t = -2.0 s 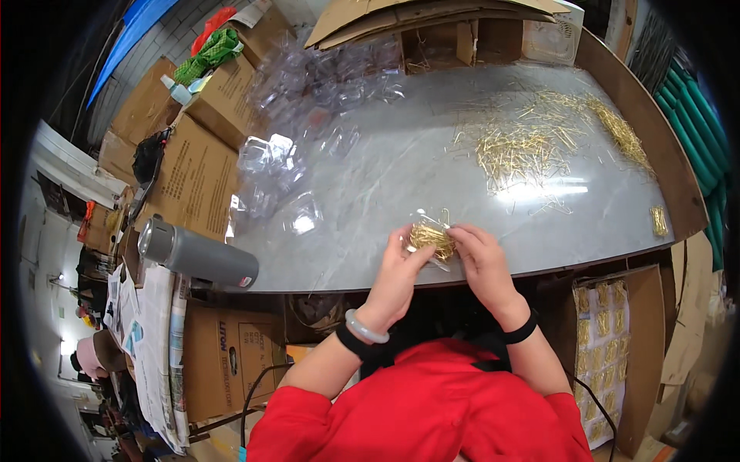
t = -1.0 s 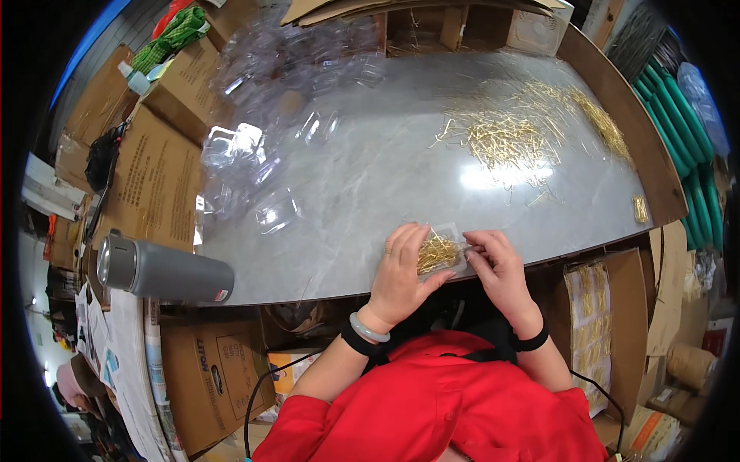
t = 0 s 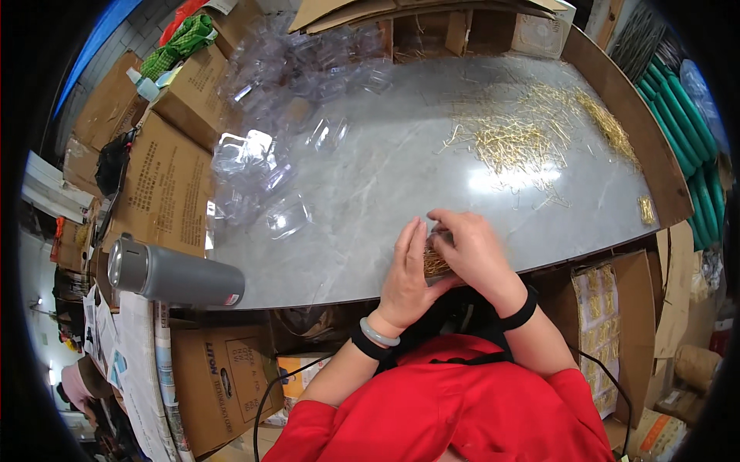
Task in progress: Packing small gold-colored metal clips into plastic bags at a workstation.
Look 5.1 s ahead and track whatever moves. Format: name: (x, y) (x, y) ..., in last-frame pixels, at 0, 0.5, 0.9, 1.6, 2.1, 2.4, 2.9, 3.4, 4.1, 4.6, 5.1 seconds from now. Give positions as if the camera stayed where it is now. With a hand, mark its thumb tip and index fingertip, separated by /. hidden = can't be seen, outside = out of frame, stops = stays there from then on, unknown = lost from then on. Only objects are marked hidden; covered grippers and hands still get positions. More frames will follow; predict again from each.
clear plastic pack of gold clips: (436, 259) (449, 252) (450, 255) (435, 251) (420, 250) stops
left hand: (455, 275)/(422, 223) (449, 272)/(416, 220) (432, 266)/(410, 228) (431, 256)/(410, 229) (396, 248)/(370, 220) (369, 244)/(359, 225) (354, 326)/(350, 313) (348, 361)/(342, 354) (458, 376)/(460, 367) (487, 401)/(494, 401) (477, 380)/(477, 389)
right hand: (438, 234)/(434, 217) (477, 232)/(472, 219) (458, 241)/(457, 229) (441, 249)/(439, 235) (451, 257)/(452, 230) (460, 267)/(459, 248) (475, 261)/(472, 247) (476, 253)/(473, 243) (502, 276)/(482, 259) (398, 451)/(382, 450) (383, 412)/(372, 411)

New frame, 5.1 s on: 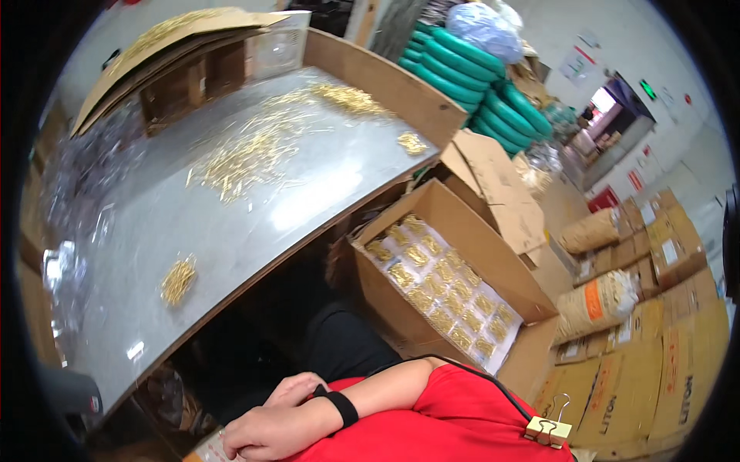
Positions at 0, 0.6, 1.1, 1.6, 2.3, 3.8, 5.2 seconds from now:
left hand: (315, 382)/(327, 391) (329, 400)/(344, 396) (359, 416)/(372, 396) (356, 414)/(368, 415) (332, 372)/(337, 374) (381, 377)/(381, 370) (406, 410)/(395, 407)
right hand: (246, 452)/(238, 456) (251, 425)/(239, 420) outside outside (284, 374)/(275, 369) (307, 399)/(304, 393) (296, 430)/(287, 424)

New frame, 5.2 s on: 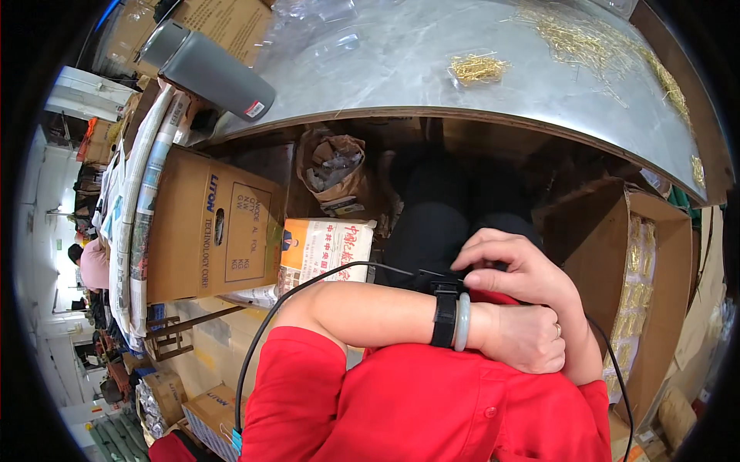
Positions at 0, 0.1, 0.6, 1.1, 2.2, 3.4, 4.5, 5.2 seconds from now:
left hand: (542, 362)/(540, 351) (542, 362)/(540, 350) (534, 355)/(528, 350) (413, 210)/(413, 209) (443, 320)/(446, 314) (428, 352)/(452, 329) (431, 344)/(449, 328) (412, 341)/(431, 317)
right hand: (466, 283)/(462, 270) (454, 299)/(446, 284) (450, 285)/(440, 284) (507, 301)/(502, 292) (490, 282)/(498, 279) (499, 343)/(483, 325) (471, 348)/(457, 319) (472, 336)/(471, 314)

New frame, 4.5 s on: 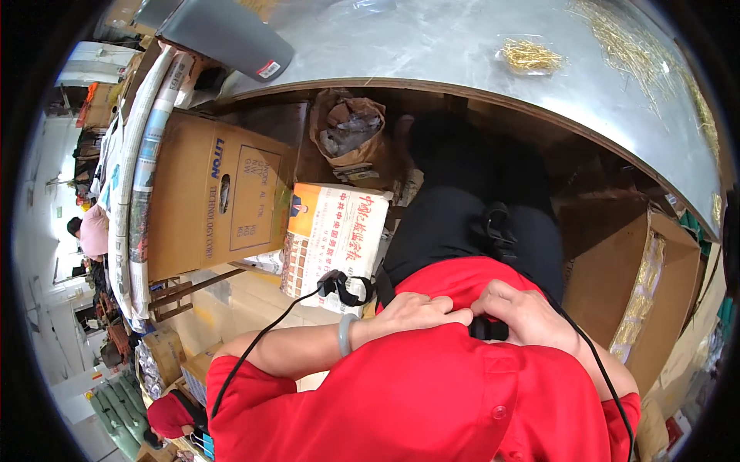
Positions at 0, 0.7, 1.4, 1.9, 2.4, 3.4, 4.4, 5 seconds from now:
left hand: (444, 334)/(463, 319) (424, 325)/(445, 305) (438, 321)/(452, 298) (446, 324)/(457, 303) (473, 295)/(481, 282) (381, 332)/(385, 338) (347, 354)/(304, 308) (330, 367)/(330, 381)
right hand: (483, 343)/(474, 314) (486, 333)/(488, 310) (469, 327)/(476, 297) (469, 336)/(473, 302) (490, 297)/(487, 278) (571, 308)/(557, 299) (543, 308)/(550, 283) (551, 276)/(543, 271)

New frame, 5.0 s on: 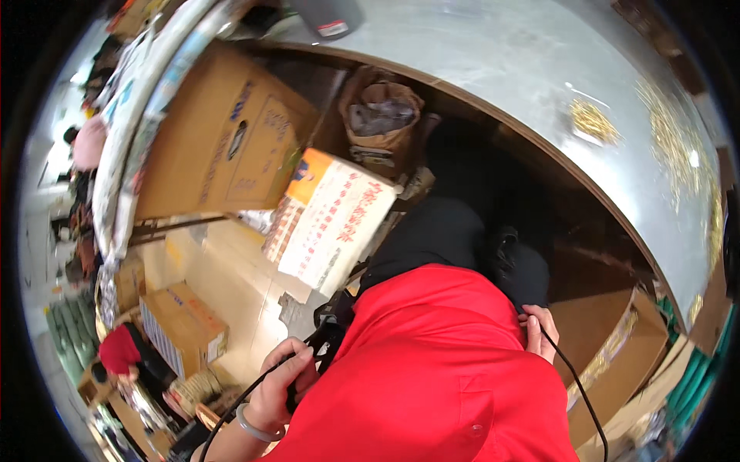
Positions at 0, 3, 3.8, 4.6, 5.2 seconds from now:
left hand: (305, 349)/(301, 363) (220, 56)/(212, 45) (422, 268)/(460, 245) (473, 276)/(451, 259) (451, 260)/(438, 246)

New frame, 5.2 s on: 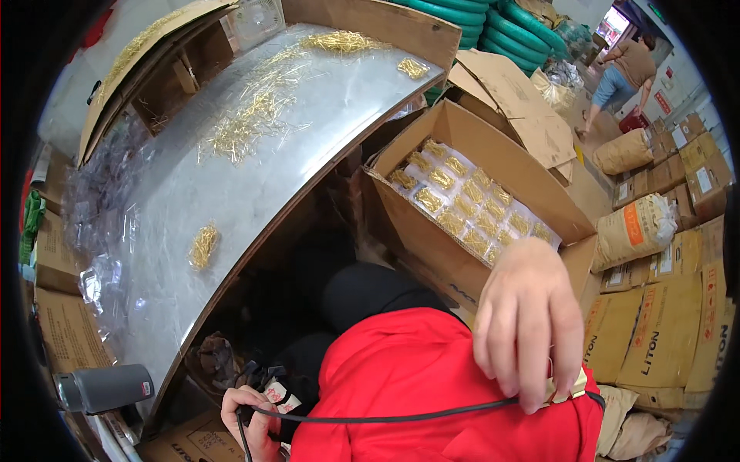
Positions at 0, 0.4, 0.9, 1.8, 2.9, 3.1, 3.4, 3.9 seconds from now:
yellow binder clip: (567, 388) (576, 384) (367, 162) (162, 259) stops
blue binder clip: hidden hidden hidden outside outside (125, 369) (121, 316) (121, 316)
left hand: (261, 401)/(254, 404) (278, 397)/(271, 401) (317, 388)/(303, 391) (369, 354)/(362, 346) (354, 382)/(351, 372) (357, 385)/(351, 382) (327, 385)/(320, 382) (250, 409)/(245, 401)
right hand: (569, 363)/(563, 390) (598, 351)/(579, 376) (365, 157)/(348, 135) outside outside (120, 353)/(124, 349) (146, 230)/(142, 209) (300, 418)/(261, 406)

